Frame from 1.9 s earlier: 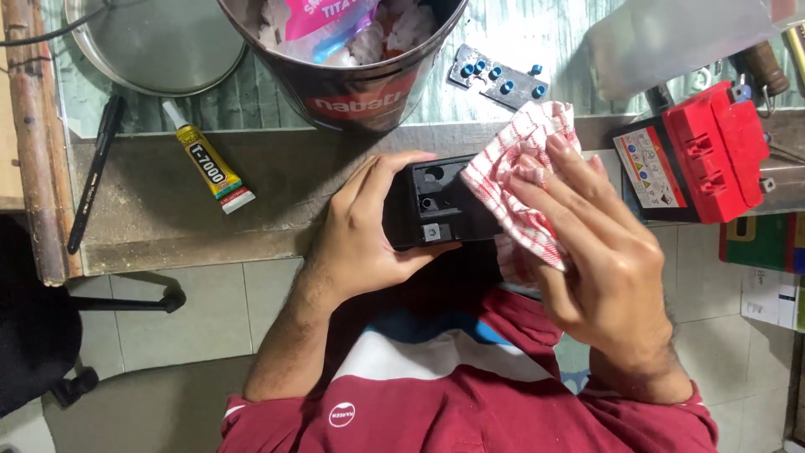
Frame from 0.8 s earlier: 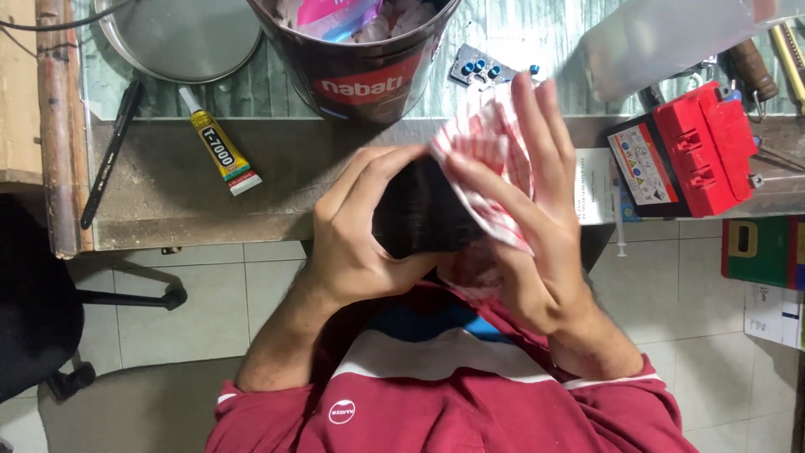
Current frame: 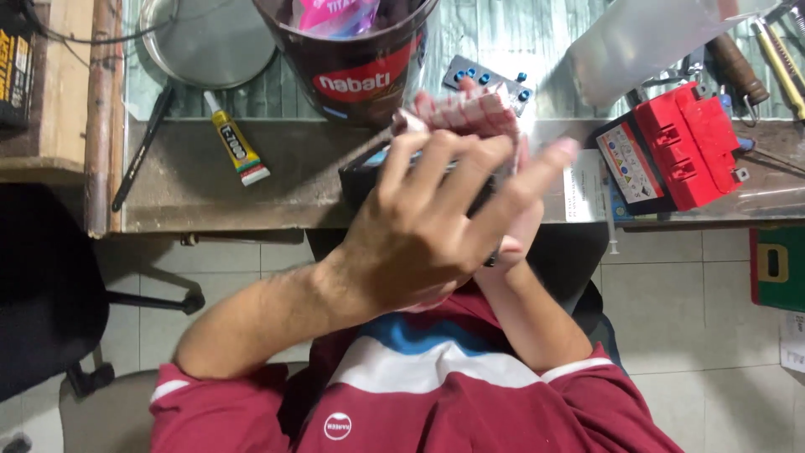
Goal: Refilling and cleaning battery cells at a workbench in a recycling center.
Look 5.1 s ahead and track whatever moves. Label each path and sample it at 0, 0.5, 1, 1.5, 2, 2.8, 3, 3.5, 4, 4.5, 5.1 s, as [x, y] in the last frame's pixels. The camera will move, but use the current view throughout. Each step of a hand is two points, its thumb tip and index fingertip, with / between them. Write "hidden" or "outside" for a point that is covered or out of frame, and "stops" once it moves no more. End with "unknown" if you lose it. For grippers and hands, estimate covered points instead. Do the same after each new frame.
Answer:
black motorcycle battery: [421, 186] [435, 190] [501, 242] [484, 247] [499, 210] [431, 168] [444, 173] [469, 189] [471, 189] [459, 167] [455, 167]
red and white checkered cloth: [468, 120] [446, 150] [435, 181] [425, 175] [464, 268] [490, 247] [496, 236] [517, 229] [533, 140] [592, 160] [541, 200]
left hand: [530, 190]/[557, 143] [540, 213]/[644, 224] [549, 214]/[544, 233] [533, 207]/[523, 234] [515, 168]/[534, 147] [347, 149]/[386, 100] [362, 156]/[402, 121] [469, 252]/[429, 144] [464, 237]/[435, 146] [458, 205]/[421, 134] [455, 202]/[416, 134]
right hand: [499, 240]/[502, 129] [549, 203]/[511, 134] [555, 162]/[502, 126] [556, 160]/[499, 142] [585, 157]/[511, 135] [542, 201]/[496, 191] [574, 163]/[514, 142] [586, 160]/[592, 124] [589, 106]/[510, 132] [715, 111]/[643, 117] [539, 128]/[536, 120]

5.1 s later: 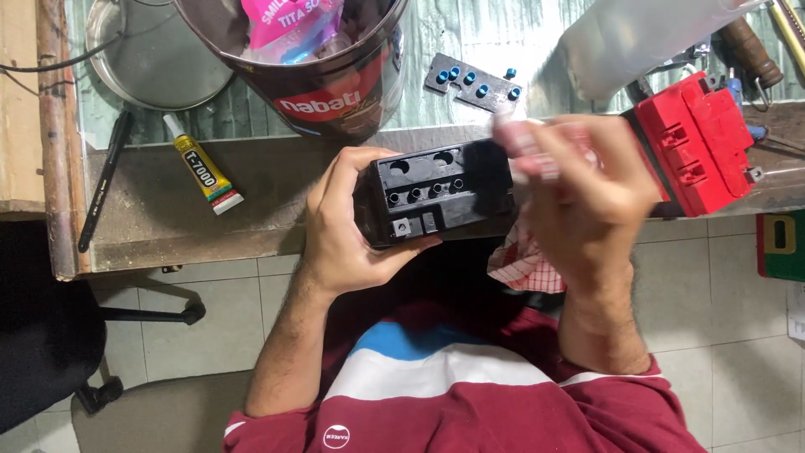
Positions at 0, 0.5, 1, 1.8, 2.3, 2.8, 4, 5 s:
black motorcycle battery: [438, 195] [433, 190] [429, 190] [435, 191] [434, 194] [435, 187] [431, 206] [409, 207]
red and white checkered cloth: [535, 226] [555, 218] [479, 248] [500, 262] [495, 265] [451, 256] [418, 316] [454, 261]
left hand: [441, 233]/[392, 162] [435, 232]/[387, 163] [431, 230]/[384, 158] [437, 235]/[384, 163] [436, 235]/[385, 165] [427, 238]/[383, 164] [437, 253]/[376, 196] [403, 243]/[346, 165]
right hand: [527, 147]/[524, 137] [612, 152]/[590, 160] [517, 196]/[490, 210] [536, 215]/[515, 211] [526, 199]/[505, 189] [458, 234]/[429, 224] [476, 279]/[463, 284] [474, 267]/[481, 218]

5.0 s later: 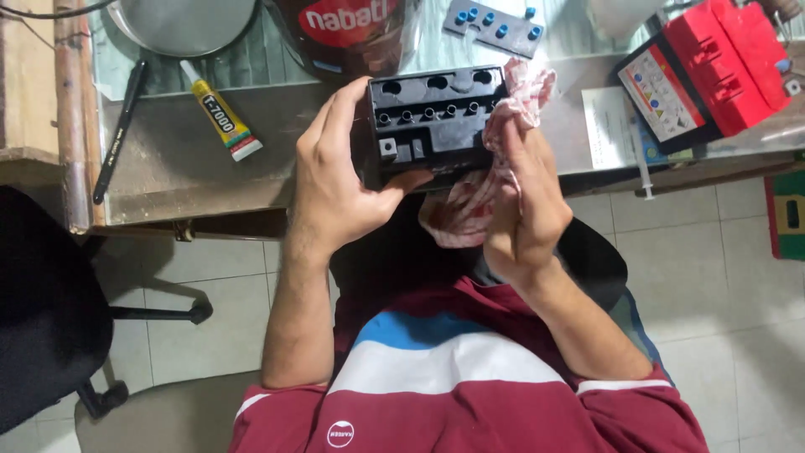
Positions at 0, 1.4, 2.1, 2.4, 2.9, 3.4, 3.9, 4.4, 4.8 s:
red and white checkered cloth: [488, 170] [492, 190] [506, 163] [514, 156] [505, 162] [505, 167] [490, 188] stops
left hand: [430, 167]/[370, 78] [457, 198]/[390, 60] [474, 199]/[366, 58] [480, 201]/[367, 54] [481, 195]/[366, 59] [479, 199]/[367, 61] [473, 199]/[353, 52] [441, 194]/[381, 78] [474, 183]/[395, 95]
right hand: [511, 173]/[517, 119] [535, 153]/[507, 123] [466, 196]/[469, 193] [478, 195]/[477, 191] [490, 184]/[489, 183] [496, 180]/[493, 178] [517, 163]/[500, 154] [500, 181]/[488, 166] [490, 165]/[491, 155]

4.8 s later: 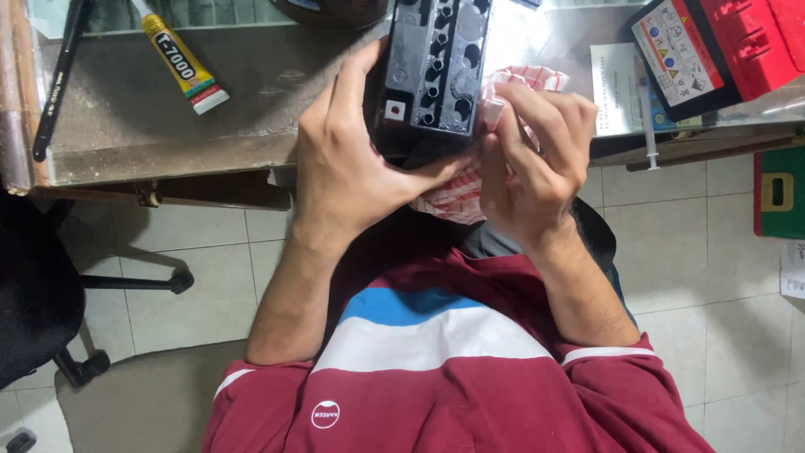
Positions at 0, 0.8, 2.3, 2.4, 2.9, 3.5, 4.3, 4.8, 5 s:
black motorcycle battery: [434, 69] [443, 85] [437, 95] [442, 95] [434, 82] [408, 74] [399, 73] [404, 72] [406, 72]
red and white checkered cloth: [484, 157] [490, 151] [497, 136] [490, 148] [475, 165] [452, 173] [476, 152] [471, 159] [467, 162]
left hand: [471, 152]/[386, 43] [452, 159]/[405, 50] [436, 166]/[400, 69] [442, 170]/[398, 70] [406, 152]/[376, 43] [370, 118]/[324, 19] [345, 107]/[332, 20] [351, 111]/[336, 23] [359, 110]/[333, 24]
right hand: [490, 132]/[492, 122] [496, 126]/[497, 136] [452, 187]/[451, 170] [439, 200]/[443, 191] [572, 105]/[536, 80] [457, 145]/[480, 142] [508, 48]/[494, 56] [498, 50]/[499, 55] [500, 89]/[492, 67]

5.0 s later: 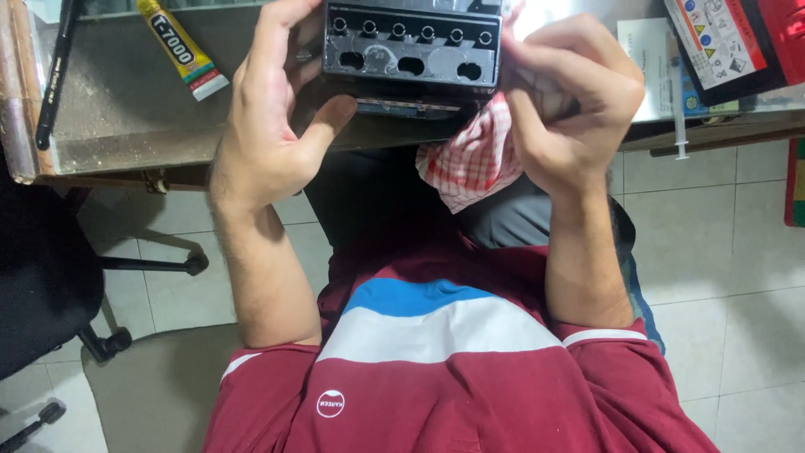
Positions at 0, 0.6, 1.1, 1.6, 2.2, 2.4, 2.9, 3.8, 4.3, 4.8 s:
black motorcycle battery: [410, 53] [427, 57] [440, 93] [435, 84] [432, 77] [404, 75] [425, 79] [394, 73] [434, 79] [420, 75]
red and white checkered cloth: [475, 151] [579, 130] [628, 125] [655, 181] [506, 116] [489, 83] [525, 66] [502, 70] [525, 105] [509, 113]
left hand: [360, 95]/[329, 0] [387, 111]/[331, 17] [364, 77]/[361, 23] [360, 51]/[359, 36] [368, 49]/[369, 33] [373, 54]/[364, 40] [369, 58]/[362, 40] [368, 69]/[362, 38] [369, 69]/[362, 40] [361, 63]/[361, 41]
right hand: [513, 71]/[505, 45] [706, 83]/[712, 79] [787, 67]/[795, 43] outside [548, 140]/[518, 116] [438, 135]/[478, 56] [516, 66]/[510, 26] [457, 74]/[460, 42] [515, 104]/[571, 20] [479, 139]/[544, 54]

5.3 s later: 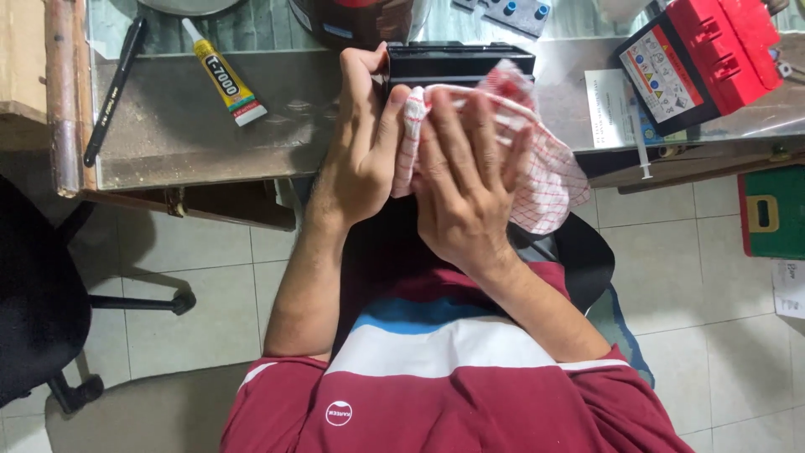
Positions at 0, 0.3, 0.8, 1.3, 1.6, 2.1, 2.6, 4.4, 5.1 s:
black motorcycle battery: [455, 73] [443, 103] [386, 72] [484, 95] [489, 99] [489, 109] [488, 111] [461, 84] [462, 81]
red and white checkered cloth: [503, 145] [520, 126] [503, 126] [527, 156] [535, 161] [557, 176] [574, 180] [531, 173] [555, 186]
left hand: [395, 87]/[396, 72] [401, 93]/[393, 84] [382, 115]/[420, 96] [410, 123]/[413, 91] [416, 127]/[420, 97] [448, 179]/[444, 109] [481, 204]/[502, 20] [501, 143]/[412, 21] [497, 136]/[412, 31]
right hand: [419, 167]/[428, 115] [491, 135]/[524, 72] [400, 144]/[428, 63] [403, 139]/[570, 106] [421, 156]/[568, 111] [466, 180]/[587, 103] [562, 205]/[566, 133] [460, 187]/[454, 187] [433, 165]/[537, 122]

